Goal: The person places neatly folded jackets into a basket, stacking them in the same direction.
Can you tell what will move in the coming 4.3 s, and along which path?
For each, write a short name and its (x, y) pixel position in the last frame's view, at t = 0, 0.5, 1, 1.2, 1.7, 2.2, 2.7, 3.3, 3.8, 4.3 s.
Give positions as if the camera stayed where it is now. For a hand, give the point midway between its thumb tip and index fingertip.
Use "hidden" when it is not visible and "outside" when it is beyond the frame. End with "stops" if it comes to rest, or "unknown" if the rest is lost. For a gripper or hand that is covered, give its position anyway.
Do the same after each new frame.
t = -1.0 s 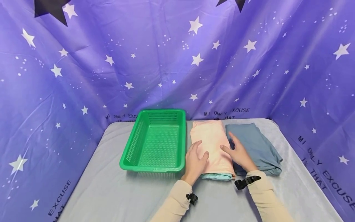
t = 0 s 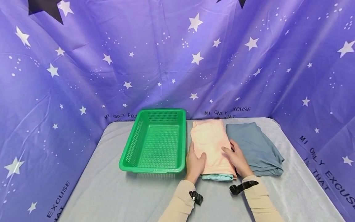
folded pink and mint jacket bundle: (212, 149) (212, 148) (212, 149) (213, 149) (214, 151) (218, 151) (218, 147) (212, 141) (200, 133) (183, 132)
left hand: (200, 147) (199, 148) (204, 149) (208, 150) (210, 151) (215, 150) (214, 145) (207, 137) (195, 130) (178, 128)
right hand: (230, 144) (228, 146) (227, 147) (227, 148) (228, 149) (233, 147) (233, 142) (226, 134) (214, 126) (198, 126)

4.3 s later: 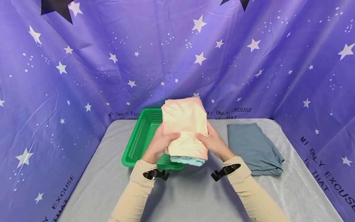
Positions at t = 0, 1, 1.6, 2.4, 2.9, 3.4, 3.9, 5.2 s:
folded pink and mint jacket bundle: (185, 129) (165, 134) (164, 135) (163, 135) (164, 136) (164, 139) stops
left hand: (180, 126) (161, 131) (161, 131) (160, 133) (159, 133) (156, 132) (162, 139) (163, 156)
right hand: (200, 124) (179, 128) (178, 129) (177, 130) (178, 132) (178, 134) (173, 143) (177, 161)

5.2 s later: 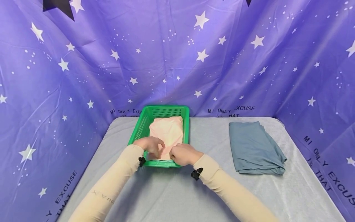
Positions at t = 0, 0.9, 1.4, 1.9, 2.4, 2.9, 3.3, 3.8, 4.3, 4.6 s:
folded blue-gray jacket: (257, 148) (257, 148) (257, 148) (257, 148) (257, 148) (257, 148) (255, 147) (253, 147) (249, 146) (247, 146)
left hand: (164, 154) (164, 151) (171, 131) (207, 135) (228, 145) (238, 151) (241, 152) (240, 149) (239, 147) (237, 146)
right hand: (178, 159) (174, 152) (201, 140) (238, 137) (271, 146) (287, 152) (285, 152) (278, 152) (269, 153) (268, 154)

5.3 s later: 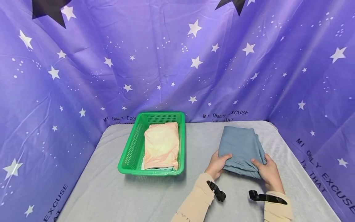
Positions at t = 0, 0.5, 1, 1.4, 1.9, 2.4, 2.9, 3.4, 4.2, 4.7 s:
folded blue-gray jacket: (241, 150) (238, 146) (231, 141) (225, 139) (218, 137) (209, 136) (198, 136) (188, 134) (174, 133) (169, 132)
left hand: (232, 151) (229, 147) (222, 142) (217, 140) (209, 138) (199, 138) (188, 138) (176, 135) (160, 133) (154, 131)
right hand: (260, 156) (256, 150) (249, 145) (243, 144) (236, 141) (226, 139) (215, 138) (206, 138) (190, 137) (183, 135)

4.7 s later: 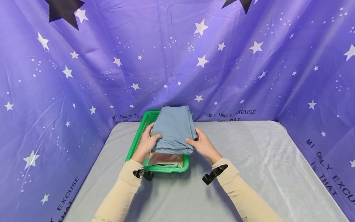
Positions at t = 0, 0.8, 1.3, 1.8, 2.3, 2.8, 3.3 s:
folded blue-gray jacket: (174, 130) (169, 134) (168, 138) stops
left hand: (161, 128) (158, 130) (160, 138) (162, 142) (161, 144) (163, 139) (165, 140)
right hand: (189, 133) (186, 135) (182, 142) (181, 150) (180, 152) (178, 141) (180, 144)

